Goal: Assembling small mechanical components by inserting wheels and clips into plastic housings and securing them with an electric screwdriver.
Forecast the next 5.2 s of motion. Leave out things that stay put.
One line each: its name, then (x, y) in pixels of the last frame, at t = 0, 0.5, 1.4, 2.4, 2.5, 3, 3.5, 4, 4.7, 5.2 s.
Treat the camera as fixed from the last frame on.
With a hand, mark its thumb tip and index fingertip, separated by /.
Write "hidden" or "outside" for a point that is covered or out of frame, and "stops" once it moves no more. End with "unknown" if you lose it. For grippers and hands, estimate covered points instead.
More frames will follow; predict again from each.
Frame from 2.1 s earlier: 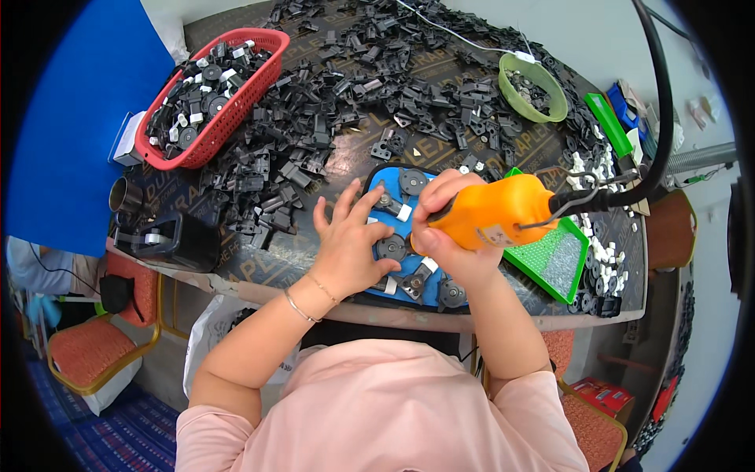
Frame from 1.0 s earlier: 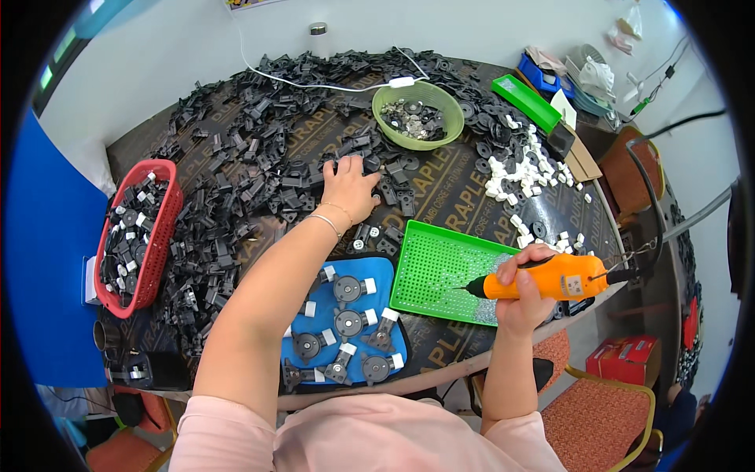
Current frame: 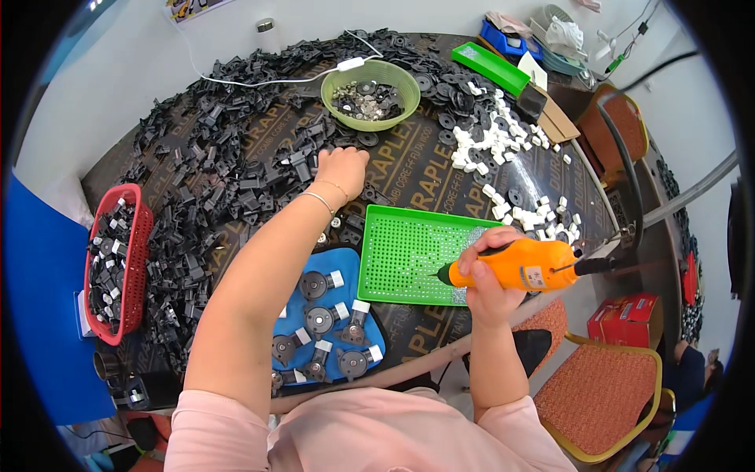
orange electric screwdriver: (514, 267) (512, 243) (555, 234) stops
black round plastic cover: hidden hidden (542, 239) (256, 367) (258, 344) (277, 303) (265, 309) stops
black round plastic cover: hidden hidden (191, 356) (246, 374) (241, 372) (217, 374) (228, 371) (229, 365) (233, 362) (245, 335)
black round plastic cover: hidden hidden hidden hidden hidden hidden hidden (227, 387) (229, 378) (212, 380)
left hand: (353, 175)/(361, 168) (352, 172)/(344, 163) (186, 349)/(185, 345) (230, 371)/(252, 355) (227, 372)/(247, 356) (205, 377)/(223, 360) (217, 376)/(233, 356) (212, 376)/(233, 352) (237, 375)/(242, 363) (219, 382)/(214, 359)
right hand: (474, 261)/(494, 239) (540, 262)/(516, 196) (539, 248)/(548, 242) (262, 388)/(231, 357) (263, 364)/(237, 330) (275, 320)/(263, 290) (266, 335)/(241, 299) (240, 384)/(212, 353) (252, 372)/(226, 348) (259, 346)/(243, 319)

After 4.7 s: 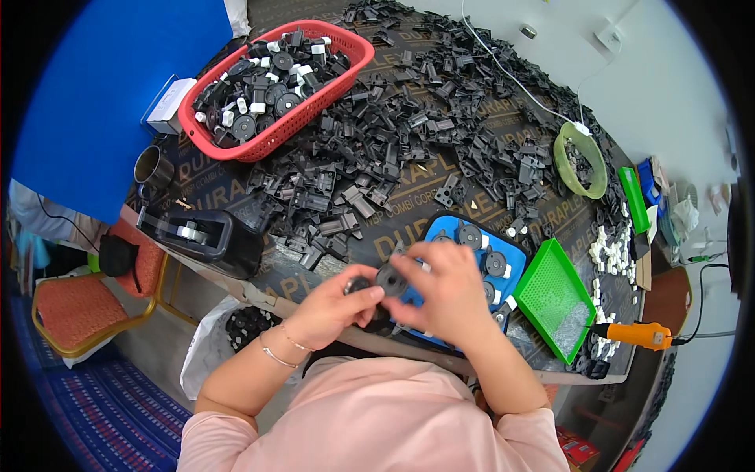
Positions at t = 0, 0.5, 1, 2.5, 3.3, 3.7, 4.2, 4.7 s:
black round plastic cover: (392, 280) (405, 260) stops
black round plastic cover: (359, 289) (328, 278) (377, 296) (439, 327) (412, 321) stops
left hand: (380, 294)/(385, 284) (341, 286)/(346, 259) (361, 304)/(360, 247) (381, 345)/(384, 321) (377, 338)/(379, 315) (384, 337)/(385, 311) (392, 335)/(400, 296) (394, 336)/(400, 298)
right hand: (399, 300)/(398, 262) (407, 279)/(414, 245) (389, 313)/(390, 271) (434, 344)/(448, 311) (408, 337)/(415, 304) stops

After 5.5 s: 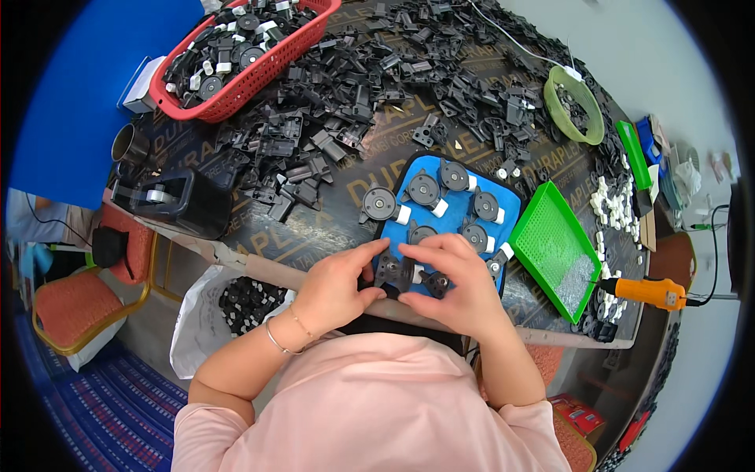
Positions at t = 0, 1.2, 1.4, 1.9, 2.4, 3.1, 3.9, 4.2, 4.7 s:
black round plastic cover: hidden hidden hidden hidden (584, 324) (444, 344) (442, 316) (453, 287) (445, 285)
left hand: (379, 297)/(385, 243) (376, 295)/(386, 244) (375, 295)/(384, 245) (363, 293)/(374, 235) (330, 281)/(334, 217) (432, 334)/(438, 325) (407, 296)/(424, 292) (384, 299)/(391, 278) (380, 305)/(381, 278)
right hand: (411, 300)/(406, 252) (400, 289)/(397, 252) (399, 290)/(395, 253) (474, 301)/(490, 273) (570, 326)/(585, 314) (427, 365)/(446, 318) (444, 330)/(447, 294) (464, 305)/(452, 273) (455, 301)/(440, 274)

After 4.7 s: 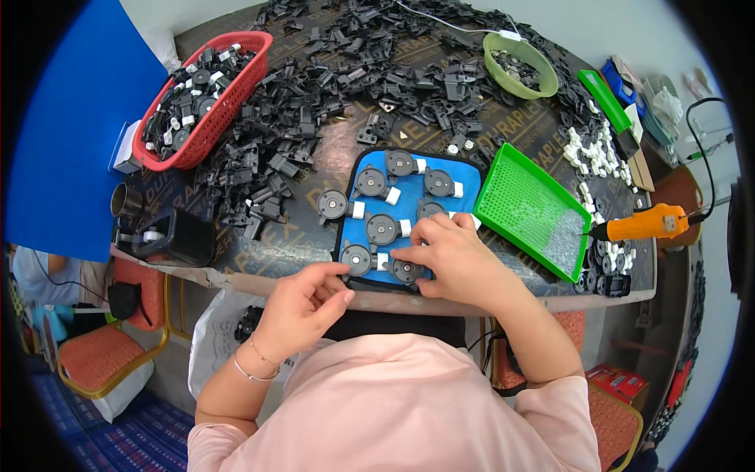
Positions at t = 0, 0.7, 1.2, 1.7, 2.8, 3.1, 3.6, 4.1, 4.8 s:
orange electric screwdriver: (643, 224) (643, 220) (647, 189) (649, 202) (657, 253) (646, 313) (599, 353) (589, 324) (580, 304)
left hand: (347, 296)/(346, 271) (358, 293)/(358, 270) (526, 232)/(526, 205) (513, 193)/(512, 186) (492, 251)/(492, 239) (429, 277)/(438, 269) (410, 310)/(427, 291) (413, 298)/(432, 279) (408, 287)/(429, 265)
right hand: (429, 283)/(404, 258) (613, 220)/(627, 195) (613, 182)/(622, 160) (612, 185)/(622, 172) (629, 238)/(634, 213) (639, 296)/(645, 262) (599, 347)/(608, 293) (572, 333)/(577, 278) (575, 320)/(581, 268)

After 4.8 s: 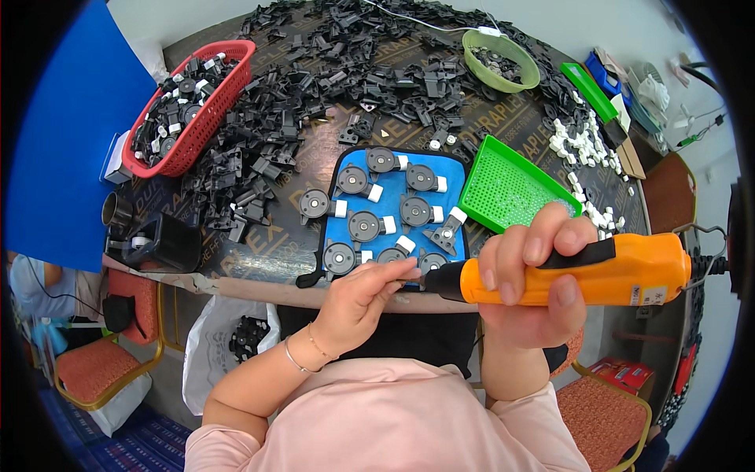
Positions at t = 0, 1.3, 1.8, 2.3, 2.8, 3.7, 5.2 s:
orange electric screwdriver: (570, 270) (564, 273) (525, 237) (491, 214) (612, 197) (603, 217) (536, 164)
left hand: (393, 283)/(414, 259) (394, 284)/(391, 276) (396, 290)/(386, 250) (394, 285)/(384, 258) (395, 288)/(381, 259) (390, 287)/(378, 257) (363, 228)/(362, 180)
right hand: (568, 294)/(568, 238) (554, 296)/(557, 240) (454, 240)/(468, 207) (408, 230)/(423, 205) (587, 185)/(592, 167) (578, 199)/(590, 192) (490, 159)/(499, 133)

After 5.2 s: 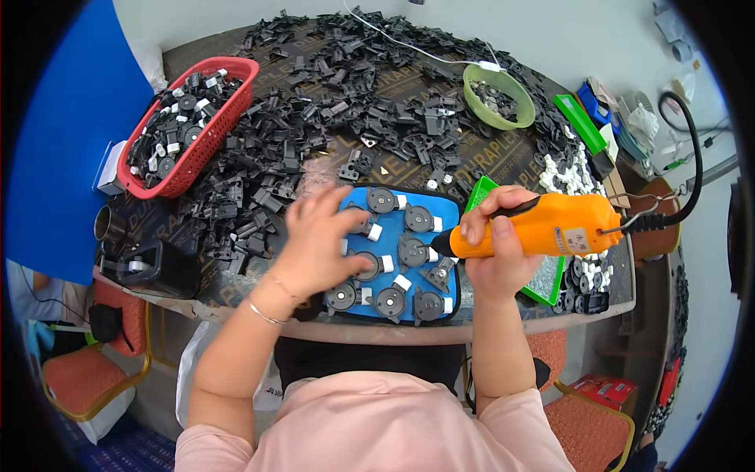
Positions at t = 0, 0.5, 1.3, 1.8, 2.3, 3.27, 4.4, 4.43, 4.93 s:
orange electric screwdriver: (533, 227) (447, 166) (427, 166) (402, 159) (588, 221) (574, 236) (397, 193) (396, 194) (395, 199)
left hand: (362, 266)/(364, 220) (357, 241)/(357, 203) (357, 240)/(355, 210) (356, 239)/(354, 209) (344, 240)/(344, 209) (360, 228)/(360, 191) (323, 266)/(322, 228) stops
right hand: (492, 221)/(502, 196) (395, 166)/(408, 147) (367, 177)/(383, 157) (350, 187)/(361, 160) (562, 206)/(574, 195) (546, 223)/(560, 215) (328, 213)/(338, 186) stops

